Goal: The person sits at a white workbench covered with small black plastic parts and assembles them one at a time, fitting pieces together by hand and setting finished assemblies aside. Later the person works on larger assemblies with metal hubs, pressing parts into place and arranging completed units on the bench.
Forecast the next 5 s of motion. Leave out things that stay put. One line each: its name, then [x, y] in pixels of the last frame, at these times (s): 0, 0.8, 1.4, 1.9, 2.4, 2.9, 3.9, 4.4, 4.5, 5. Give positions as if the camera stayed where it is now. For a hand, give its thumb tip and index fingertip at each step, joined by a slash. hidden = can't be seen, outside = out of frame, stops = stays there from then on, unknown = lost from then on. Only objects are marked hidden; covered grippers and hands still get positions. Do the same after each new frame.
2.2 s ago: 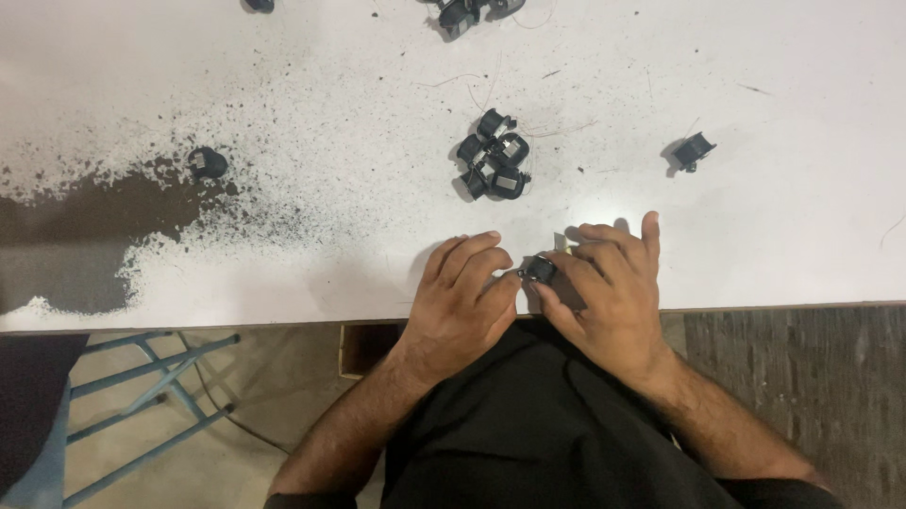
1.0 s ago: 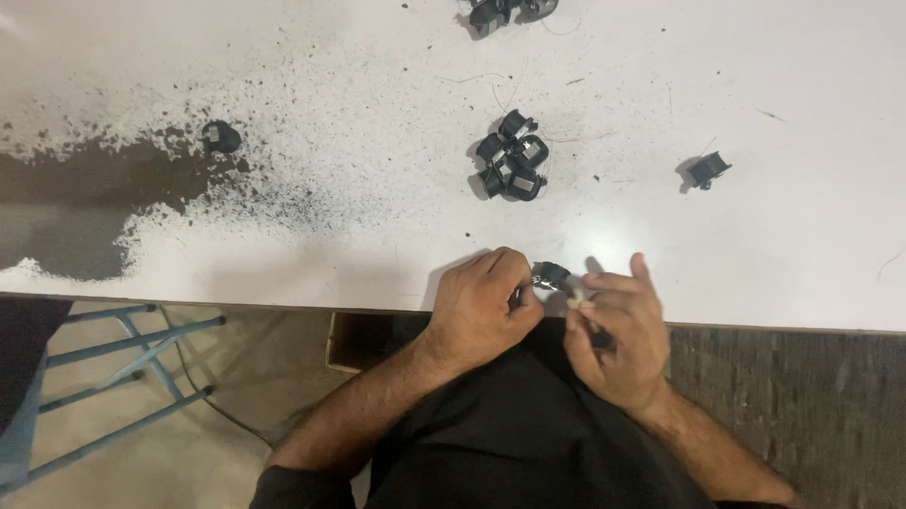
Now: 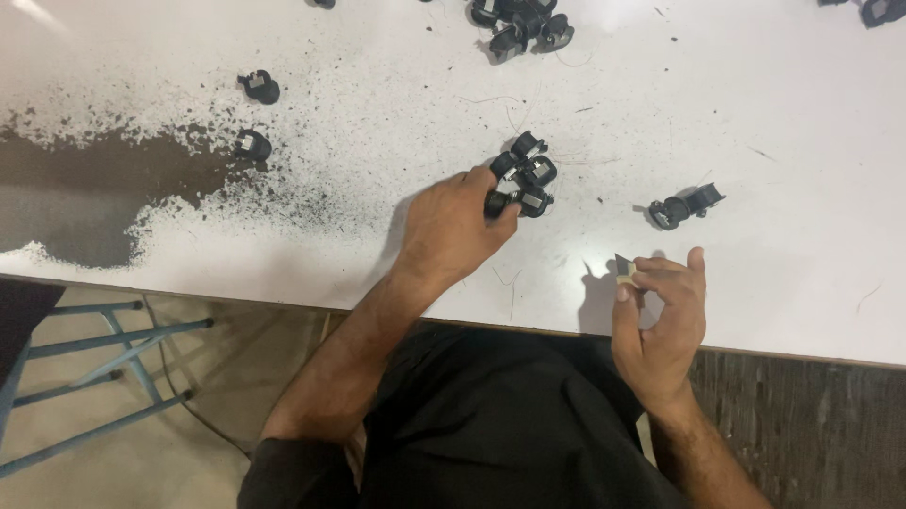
small blade cutter with taped handle: [626, 273] [567, 277] [558, 328] [554, 330] [551, 338] [552, 318] [559, 273] [576, 301] [557, 325] [559, 318]
black plastic coil bobbin: [497, 204] [544, 293] [540, 291] [542, 290] [541, 288] [541, 284] [536, 294] [543, 290] [545, 291] [551, 289]
left hand: [511, 214]/[486, 194] [530, 314]/[528, 300] [524, 310]/[522, 304] [533, 310]/[531, 302] [521, 304]/[523, 298] [518, 306]/[518, 298] [524, 300]/[522, 289] [521, 302]/[511, 296] [525, 304]/[518, 297] [531, 304]/[524, 297]
right hand: [626, 286]/[639, 276] [537, 314]/[553, 285] [549, 328]/[558, 320] [545, 327]/[553, 321] [541, 330]/[551, 332] [547, 324]/[553, 318] [540, 319]/[549, 290] [561, 320]/[563, 307] [549, 330]/[563, 320] [551, 321]/[558, 317]

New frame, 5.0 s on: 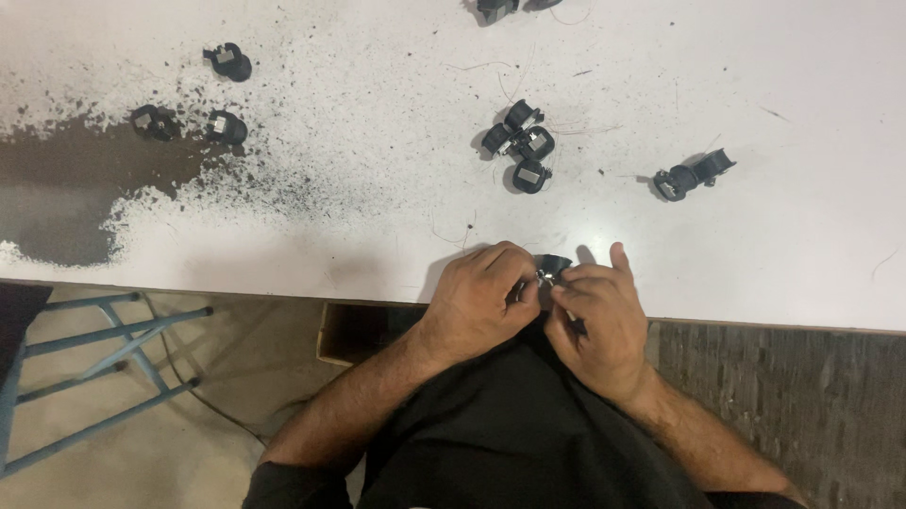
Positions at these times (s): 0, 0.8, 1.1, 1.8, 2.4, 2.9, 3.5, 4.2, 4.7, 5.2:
small blade cutter with taped handle: [562, 298] [557, 251] [575, 249] [584, 250] [610, 259] [573, 301] [567, 303] [564, 300] [583, 238] [574, 251]
black plastic coil bobbin: [552, 269] [683, 217] stops
black plastic coil bobbin: [531, 175] [533, 284] [552, 270] [556, 269] [554, 265] [553, 267] [554, 267] [551, 267] [558, 268] [554, 274]
left hand: [532, 285]/[525, 278] [525, 290]/[528, 261] [507, 314]/[518, 304] [542, 292]/[534, 280] [529, 302]/[508, 278] [538, 292]/[536, 280] [539, 284]/[535, 278] [530, 285]/[533, 275] [545, 279]/[542, 266] [545, 284]/[543, 272]
right hand: [553, 301]/[560, 298] [542, 305]/[548, 272] [546, 293]/[569, 265] [549, 288]/[575, 263] [586, 285]/[594, 272] [565, 303]/[575, 293] [560, 302]/[570, 296] [559, 300]/[563, 297] [557, 293]/[568, 251] [553, 296]/[564, 265]

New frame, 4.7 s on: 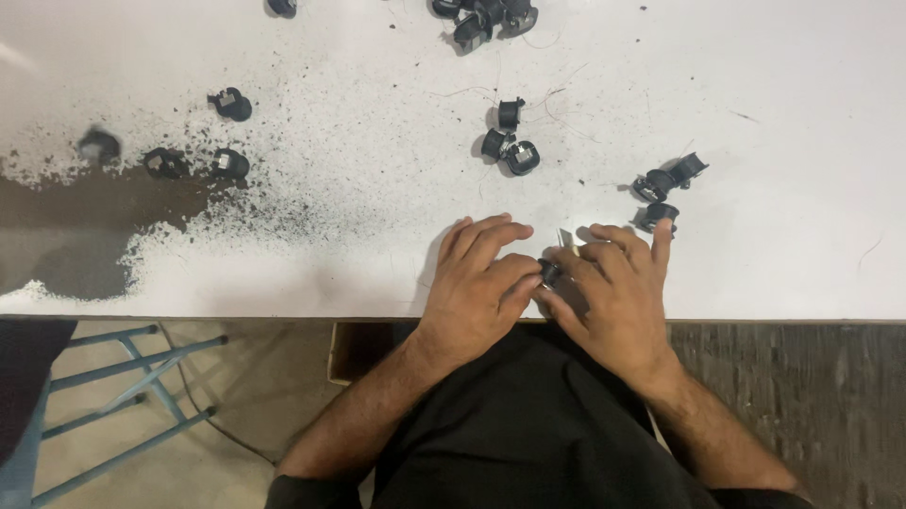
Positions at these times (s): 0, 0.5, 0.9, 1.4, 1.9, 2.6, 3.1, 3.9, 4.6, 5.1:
small blade cutter with taped handle: [569, 243] [561, 256] [576, 256] [559, 314] [567, 300] [603, 257] [562, 254] [561, 316] [558, 317] [550, 312]
black plastic coil bobbin: [546, 273] [543, 280] [542, 277] [545, 276] [555, 267] [630, 175] stops
black plastic coil bobbin: [521, 157] [521, 157] [521, 157] [521, 157] [521, 157] [533, 217] [541, 279] stops
left hand: [534, 284]/[530, 272] [534, 289]/[531, 277] [521, 292]/[509, 288] [526, 292]/[514, 286] [538, 290]/[525, 284] [539, 235]/[530, 205] [524, 296]/[532, 272] [523, 295]/[521, 290] [522, 291]/[518, 287] [518, 295]/[522, 281]
right hand: [549, 298]/[556, 257] [545, 301]/[553, 270] [555, 299]/[562, 268] [550, 312]/[558, 306] [565, 302]/[565, 292] [607, 281]/[589, 266] [537, 298]/[552, 267] [548, 310]/[555, 304] [548, 311]/[553, 305] [545, 307]/[547, 303]

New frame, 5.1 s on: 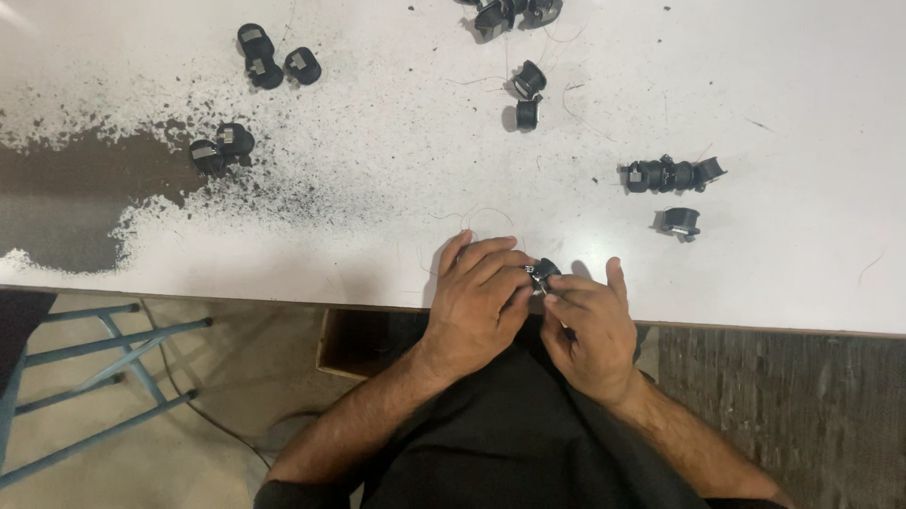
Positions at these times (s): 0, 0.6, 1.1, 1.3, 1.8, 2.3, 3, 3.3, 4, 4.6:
small blade cutter with taped handle: [555, 311] [572, 244] [567, 253] [567, 255] [565, 262] [558, 266] [557, 265] [554, 266] [554, 270] [571, 264]
black plastic coil bobbin: [544, 274] [546, 269] [546, 275] [543, 279] [540, 285] stops
left hand: [524, 292]/[528, 278] [528, 288]/[530, 262] [521, 296]/[527, 273] [521, 292]/[523, 284] [514, 289]/[519, 274] [516, 291]/[518, 285] [515, 301]/[515, 288] [514, 288]/[516, 284] [525, 298]/[522, 297] [513, 292]/[505, 287]
right hand: [549, 306]/[553, 302] [548, 299]/[561, 260] [549, 295]/[560, 265] [549, 298]/[556, 268] [543, 305]/[554, 277] [536, 310]/[549, 284] [533, 307]/[550, 285] [530, 309]/[547, 287] [527, 314]/[545, 285] [539, 311]/[559, 280]

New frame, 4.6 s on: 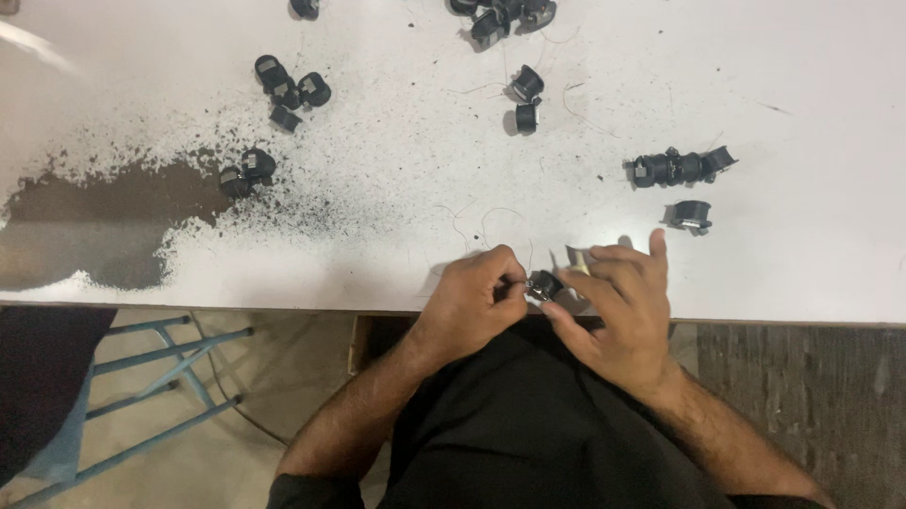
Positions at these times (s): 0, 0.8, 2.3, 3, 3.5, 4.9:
small blade cutter with taped handle: [578, 262] [571, 320] [586, 250] [568, 304] [568, 308] [572, 251]
black plastic coil bobbin: [542, 286] [558, 283] [670, 194] stops
black plastic coil bobbin: [525, 117] [525, 117] [557, 264] [544, 267] stops
left hand: [520, 292]/[512, 287] [541, 295]/[531, 295] [545, 279]/[542, 269] [527, 287]/[527, 283] [533, 282]/[530, 282] [526, 279]/[519, 274]
right hand: [548, 310]/[566, 278] [560, 319]/[567, 315] [557, 287]/[579, 262] [559, 301]/[563, 292] [557, 303]/[564, 294] [545, 292]/[562, 263]

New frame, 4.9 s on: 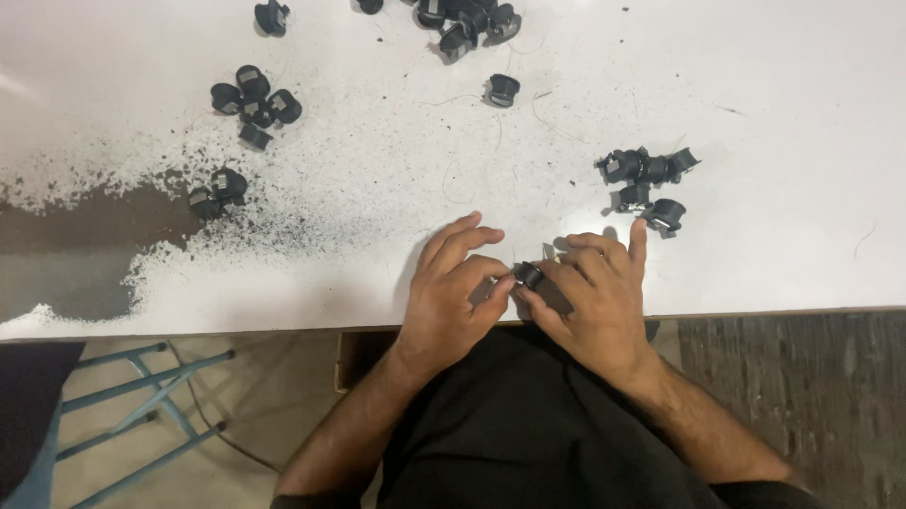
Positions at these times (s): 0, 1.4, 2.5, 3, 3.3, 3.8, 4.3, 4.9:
small blade cutter with taped handle: [551, 253] [554, 319] [568, 228] [553, 230] [534, 240] [543, 251] [547, 310] [544, 318]
black plastic coil bobbin: [528, 274] [534, 281] [615, 192] stops
black plastic coil bobbin: [501, 91] [501, 91] [520, 242] [528, 264] [519, 276] stops
left hand: [507, 284]/[500, 279] [514, 293]/[502, 292] [522, 264]/[512, 241] [511, 307]/[519, 277] [504, 317]/[476, 307] [509, 302]/[502, 288] [511, 301]/[503, 289] [517, 306]/[509, 302]
right hand: [527, 296]/[541, 266] [545, 313]/[551, 307] [550, 270]/[552, 244] [532, 290]/[537, 245] [515, 308]/[526, 261] [520, 299]/[534, 269] [540, 315]/[553, 302] [531, 316]/[538, 305]

